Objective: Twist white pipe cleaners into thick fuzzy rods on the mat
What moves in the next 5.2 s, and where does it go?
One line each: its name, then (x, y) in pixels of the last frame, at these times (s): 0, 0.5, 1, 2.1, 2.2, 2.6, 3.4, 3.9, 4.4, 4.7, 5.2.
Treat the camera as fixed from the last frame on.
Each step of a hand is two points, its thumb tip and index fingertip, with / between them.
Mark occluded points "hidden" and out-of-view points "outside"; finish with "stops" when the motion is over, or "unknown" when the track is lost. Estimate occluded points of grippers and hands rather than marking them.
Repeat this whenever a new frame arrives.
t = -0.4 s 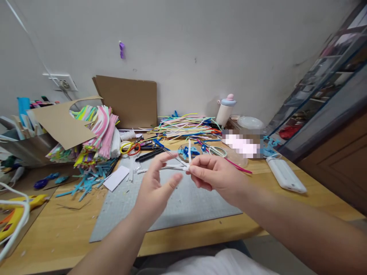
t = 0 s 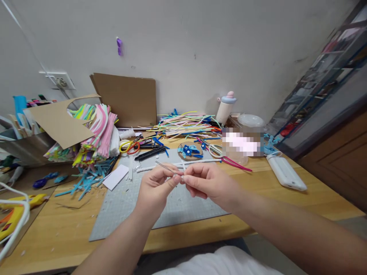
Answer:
white pipe cleaner: (183, 176) (184, 179) (187, 180) (192, 197) (191, 204) (194, 201) (192, 209) (191, 197) (197, 192) (191, 185) (223, 189)
thin metal rod: (170, 169) (171, 168) (176, 173) (177, 205) (177, 208) (177, 200) (182, 211) (186, 192) (183, 187) (181, 178) hidden
left hand: (182, 176)/(179, 179) (184, 180)/(183, 182) (182, 191)/(185, 191) (182, 197)/(189, 198) (184, 194)/(189, 198) (190, 198)/(192, 204) (191, 196)/(190, 204) (188, 201)/(187, 204) (195, 196)/(197, 204) (193, 188)/(195, 198) (181, 174)/(178, 183)
right hand: (182, 178)/(187, 186) (186, 182)/(191, 188) (193, 182)/(193, 190) (205, 201)/(208, 210) (207, 208)/(211, 219) (200, 203)/(197, 210) (201, 212)/(201, 219) (201, 197)/(193, 195) (206, 197)/(196, 192) (199, 188)/(190, 181) (185, 180)/(183, 183)

